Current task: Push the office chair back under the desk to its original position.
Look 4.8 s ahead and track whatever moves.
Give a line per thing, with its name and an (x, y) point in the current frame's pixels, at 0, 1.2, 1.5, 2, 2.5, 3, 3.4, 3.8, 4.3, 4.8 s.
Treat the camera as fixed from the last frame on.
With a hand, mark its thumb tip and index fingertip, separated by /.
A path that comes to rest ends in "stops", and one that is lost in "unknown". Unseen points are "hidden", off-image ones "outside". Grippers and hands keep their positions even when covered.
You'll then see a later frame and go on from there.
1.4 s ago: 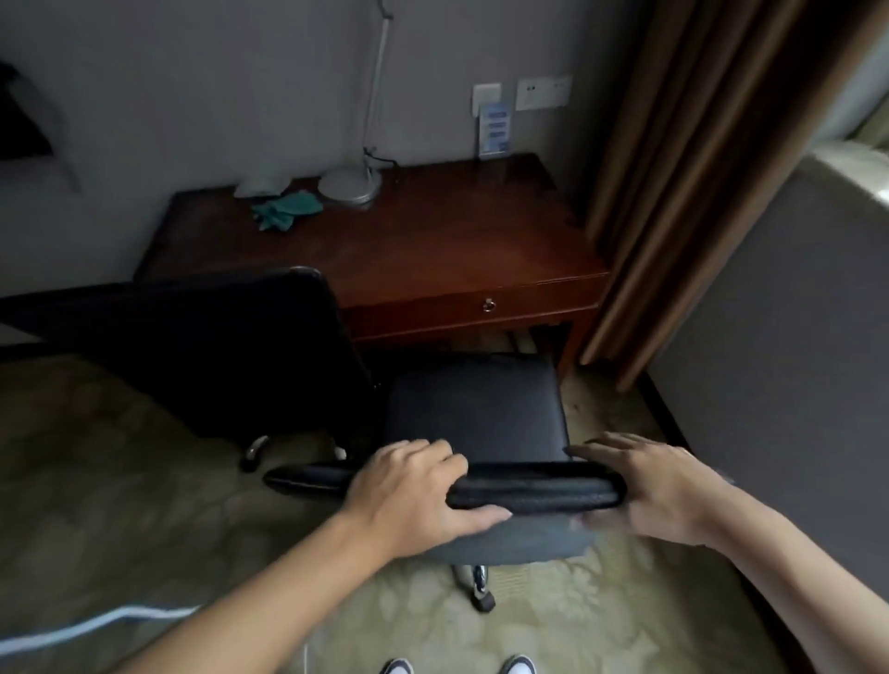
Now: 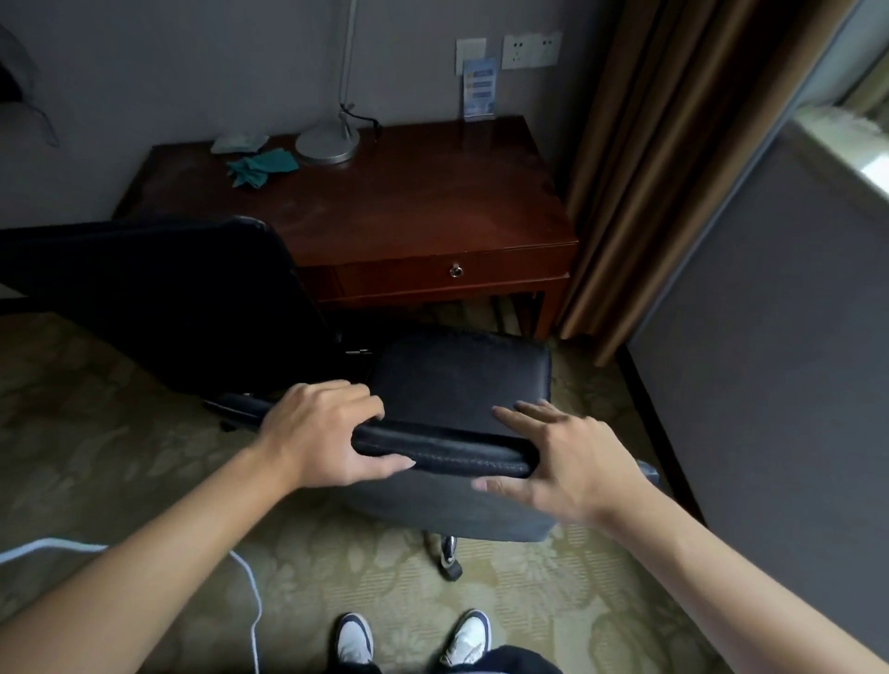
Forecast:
black office chair with grey back: (451, 459) (452, 401) (461, 364) (474, 405) (497, 463) (553, 411) (525, 343) (491, 279) (468, 299) (446, 295)
left hand: (409, 452)/(370, 422) (440, 396)/(379, 383) (466, 341)/(406, 333) (481, 413)/(433, 396) (500, 500)/(442, 466) (537, 410)/(477, 407) (502, 330)/(450, 330) (485, 251)/(434, 256) (481, 278)/(431, 275) (405, 279)/(364, 275)
right hand: (475, 483)/(490, 400) (504, 411)/(551, 405) (522, 357)/(577, 349) (536, 422)/(584, 400) (555, 492)/(599, 463) (585, 404)/(629, 381) (548, 322)/(594, 310) (521, 244)/(563, 235) (520, 272)/(563, 261) (511, 269)/(553, 261)

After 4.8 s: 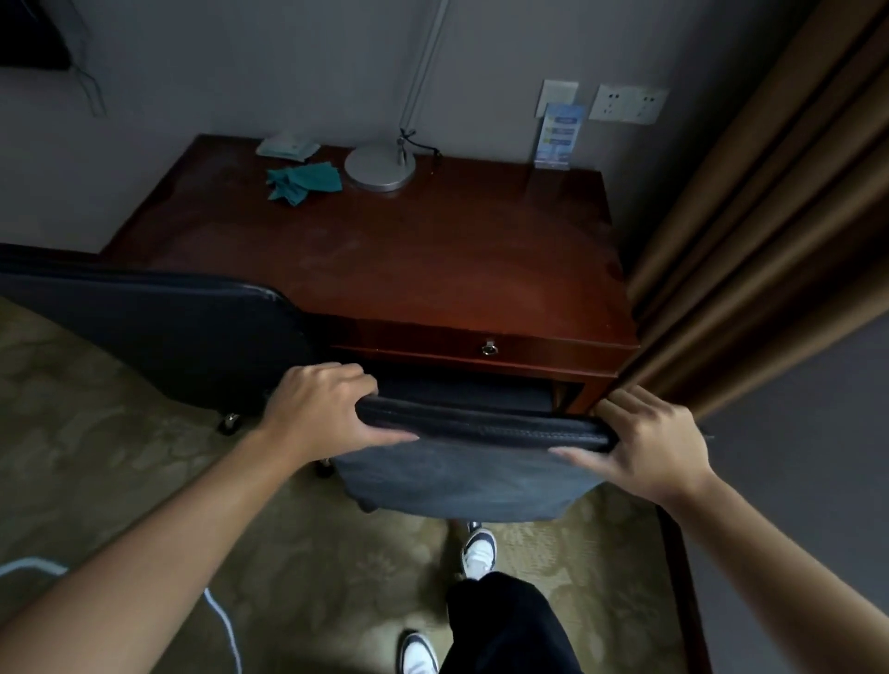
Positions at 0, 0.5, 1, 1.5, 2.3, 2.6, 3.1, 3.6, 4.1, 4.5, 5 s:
black office chair with grey back: (465, 459) (455, 431) (453, 405) (458, 402) (473, 375) (468, 376) (474, 380) (474, 380) (480, 374) stops
left hand: (415, 433)/(369, 400) (393, 361)/(344, 335) (397, 324)/(348, 306) (403, 329)/(355, 310) (441, 297)/(392, 283) (442, 305)/(397, 286) (444, 316)/(401, 297) (431, 303)/(412, 289) (113, 246)/(117, 258) (94, 231)/(98, 249) (101, 239)/(102, 251)
right hand: (556, 443)/(614, 438) (526, 387)/(582, 386) (522, 342)/(577, 339) (529, 341)/(585, 335) (551, 305)/(606, 301) (552, 310)/(604, 308) (555, 318)/(601, 315) (526, 327)/(540, 301) (187, 267)/(213, 254) (190, 236)/(206, 256) (192, 236)/(201, 250)

